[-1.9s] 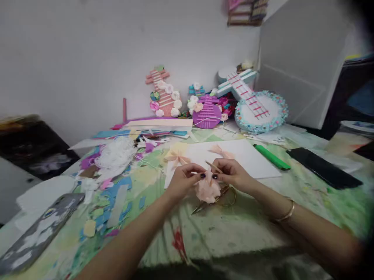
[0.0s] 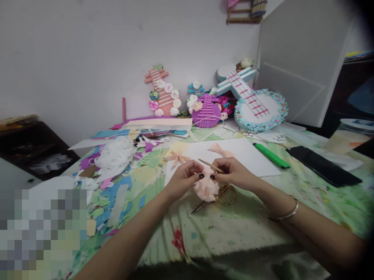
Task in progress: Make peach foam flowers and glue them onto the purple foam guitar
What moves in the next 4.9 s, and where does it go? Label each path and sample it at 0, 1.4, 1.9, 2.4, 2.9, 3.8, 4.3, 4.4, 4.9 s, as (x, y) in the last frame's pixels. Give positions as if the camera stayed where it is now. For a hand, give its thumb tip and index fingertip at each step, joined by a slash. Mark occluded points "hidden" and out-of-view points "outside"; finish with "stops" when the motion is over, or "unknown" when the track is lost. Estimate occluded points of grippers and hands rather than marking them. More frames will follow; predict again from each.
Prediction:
peach foam flower: (206, 187) (208, 189) (203, 188) (205, 189) (212, 194) (202, 185) (203, 187) (203, 187) (206, 192)
thin wooden stick: (214, 167) (211, 173) (209, 167) (211, 171) (208, 183) (208, 167) (208, 166) (209, 166) (213, 169)
left hand: (207, 175)/(202, 172) (208, 178)/(204, 172) (206, 175)/(207, 171) (205, 174)/(205, 167) (211, 179)/(209, 174) (200, 173)/(201, 168) (204, 171)/(202, 168) (204, 172)/(203, 168) (209, 176)/(205, 174)
right hand: (211, 177)/(216, 178) (214, 177)/(215, 178) (212, 175)/(210, 175) (211, 173)/(208, 172) (212, 176)/(208, 175) (215, 167)/(209, 167) (217, 168)/(211, 167) (219, 168)/(210, 167) (210, 173)/(208, 175)

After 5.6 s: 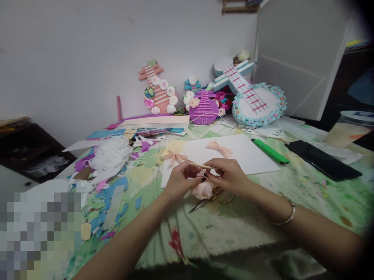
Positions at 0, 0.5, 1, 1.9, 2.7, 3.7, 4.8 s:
thin wooden stick: (208, 167) (207, 164) (207, 168) (206, 170) (207, 170) (220, 168) (220, 168)
right hand: (209, 174)/(203, 172) (210, 174)/(207, 170) (210, 173)/(207, 173) (210, 174)/(209, 175) (210, 175)/(203, 175) (213, 170)/(201, 164) (211, 171)/(198, 169)

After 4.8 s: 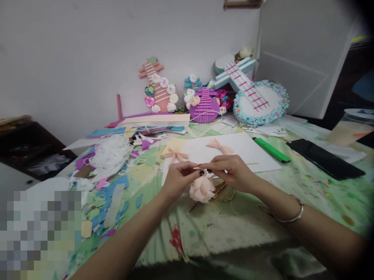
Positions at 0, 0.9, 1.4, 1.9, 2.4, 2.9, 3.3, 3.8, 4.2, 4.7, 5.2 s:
peach foam flower: (202, 189) (205, 191) (205, 190) (205, 186) (200, 171) (199, 169) (199, 170) (199, 171) (200, 183) (204, 187) (204, 188)
left hand: (204, 174)/(203, 170) (204, 173)/(205, 170) (204, 175)/(206, 171) (201, 176)/(207, 172) (200, 175)/(202, 176) (200, 174)/(207, 171) (200, 174)/(202, 171) (201, 174)/(208, 172) (202, 176)/(209, 174) stops
right hand: (212, 169)/(199, 167) (211, 168)/(208, 169) (209, 171)/(212, 172) (209, 173)/(211, 172) (209, 176)/(212, 175) (209, 175)/(212, 174) stops

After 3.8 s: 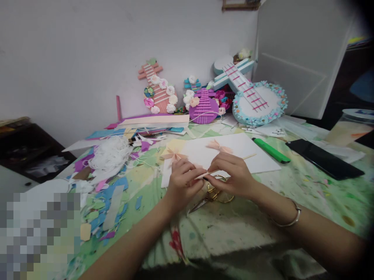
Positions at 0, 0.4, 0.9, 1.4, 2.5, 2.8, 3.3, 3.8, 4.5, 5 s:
peach foam flower: (199, 172) (200, 185) (204, 189) (204, 189) (200, 183) (200, 185) (204, 191) stops
left hand: (201, 176)/(208, 173) (202, 177)/(209, 176) (205, 178)/(209, 177) (206, 178)/(211, 176) (202, 178)/(212, 177) (206, 179)/(212, 177) (204, 177)/(210, 179) (203, 172)/(204, 185) (204, 171)/(199, 187) (204, 173)/(208, 180)

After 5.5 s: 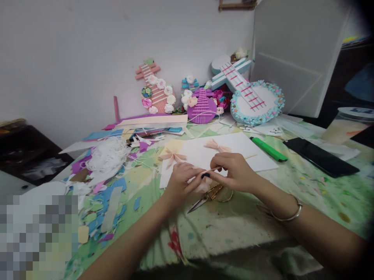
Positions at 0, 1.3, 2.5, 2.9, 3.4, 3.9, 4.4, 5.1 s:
peach foam flower: (203, 184) (197, 173) stops
left hand: (202, 175)/(207, 174) (198, 175)/(204, 171) (199, 178)/(203, 176) (199, 174)/(204, 173) (196, 171)/(200, 170) (196, 175)/(200, 173) (196, 174)/(200, 173) (198, 174)/(200, 176)

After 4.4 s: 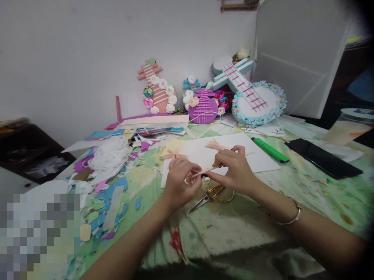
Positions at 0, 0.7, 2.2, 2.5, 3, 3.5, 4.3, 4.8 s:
left hand: (197, 174)/(202, 173) (200, 175)/(201, 176) (197, 174)/(204, 171) (194, 176)/(199, 169) (198, 174)/(202, 172) (202, 174)/(207, 177) (203, 175)/(207, 179) (200, 175)/(203, 173)

